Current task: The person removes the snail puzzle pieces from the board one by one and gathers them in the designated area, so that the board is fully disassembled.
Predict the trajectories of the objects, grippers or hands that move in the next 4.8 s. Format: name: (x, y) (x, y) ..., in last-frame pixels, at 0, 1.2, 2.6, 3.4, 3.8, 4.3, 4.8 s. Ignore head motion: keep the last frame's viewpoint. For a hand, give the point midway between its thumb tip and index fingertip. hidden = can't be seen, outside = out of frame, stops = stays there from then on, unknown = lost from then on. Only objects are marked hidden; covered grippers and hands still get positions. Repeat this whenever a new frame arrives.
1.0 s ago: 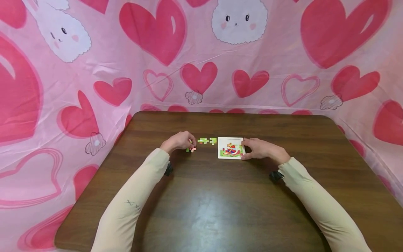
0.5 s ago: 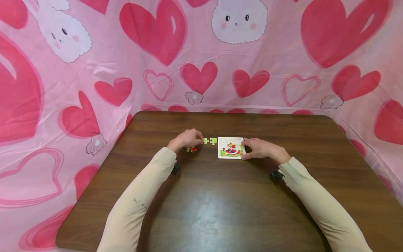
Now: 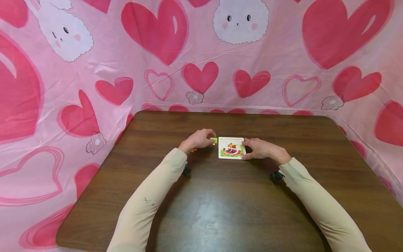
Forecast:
red multicolored center puzzle piece: (231, 147) (231, 147) (232, 147) (233, 145) (228, 141) (220, 141) (209, 146)
left hand: (215, 140) (231, 147) (231, 148) (231, 143) (227, 139) (218, 139) (208, 143)

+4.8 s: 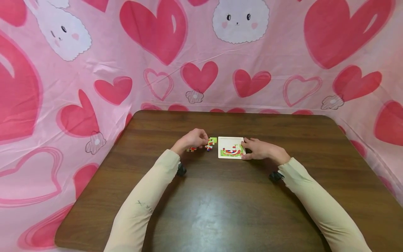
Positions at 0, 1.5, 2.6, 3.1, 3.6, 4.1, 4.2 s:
left hand: (207, 143) (211, 141) (237, 145) (238, 149) (238, 149) stops

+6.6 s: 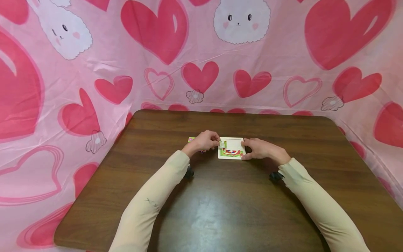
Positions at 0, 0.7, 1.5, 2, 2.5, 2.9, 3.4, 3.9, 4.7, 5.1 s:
green and white edge puzzle piece: (223, 144) (214, 147) stops
left hand: (220, 144) (210, 147) (211, 146) (212, 141) (218, 145) (224, 149) (224, 152) (224, 154) (225, 149) (221, 148)

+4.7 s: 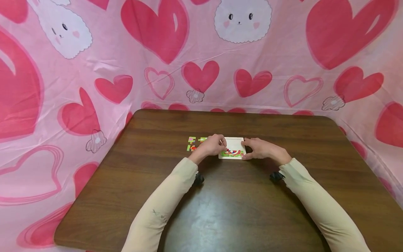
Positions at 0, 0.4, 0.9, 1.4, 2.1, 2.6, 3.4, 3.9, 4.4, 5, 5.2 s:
mostly green corner puzzle piece: (224, 153) (220, 153) (210, 151) (199, 153) (191, 154) stops
left hand: (226, 149) (222, 148) (211, 147) (200, 149) (192, 150) (190, 151) (202, 142) (212, 140) (224, 142) (233, 150) (233, 151)

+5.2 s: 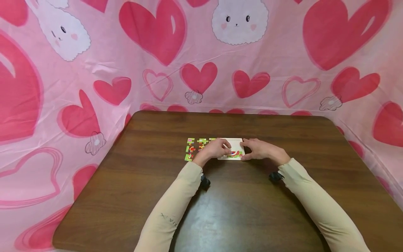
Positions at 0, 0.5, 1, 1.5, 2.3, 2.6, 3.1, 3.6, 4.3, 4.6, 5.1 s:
red striped puzzle piece with green edge: (231, 155) (231, 155) (232, 155) (232, 155) (232, 154) (229, 153) (215, 154) (205, 157) (202, 159) stops
left hand: (231, 152) (232, 155) (233, 156) (234, 155) (234, 152) (231, 150) (217, 151) (206, 156) (205, 153) (213, 150) (224, 150)

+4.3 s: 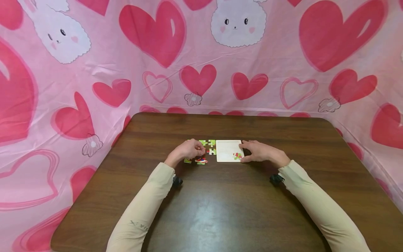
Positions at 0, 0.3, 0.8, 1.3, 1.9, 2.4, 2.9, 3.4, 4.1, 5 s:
green corner puzzle piece with orange patch: (237, 157) (237, 157) (237, 157) (237, 157) (237, 157) (238, 158) (237, 159) (237, 160) (233, 156) (213, 157)
left hand: (204, 155) (212, 152) (224, 152) (233, 154) (235, 158) (235, 159) (234, 160) (235, 162) (232, 155) (215, 154)

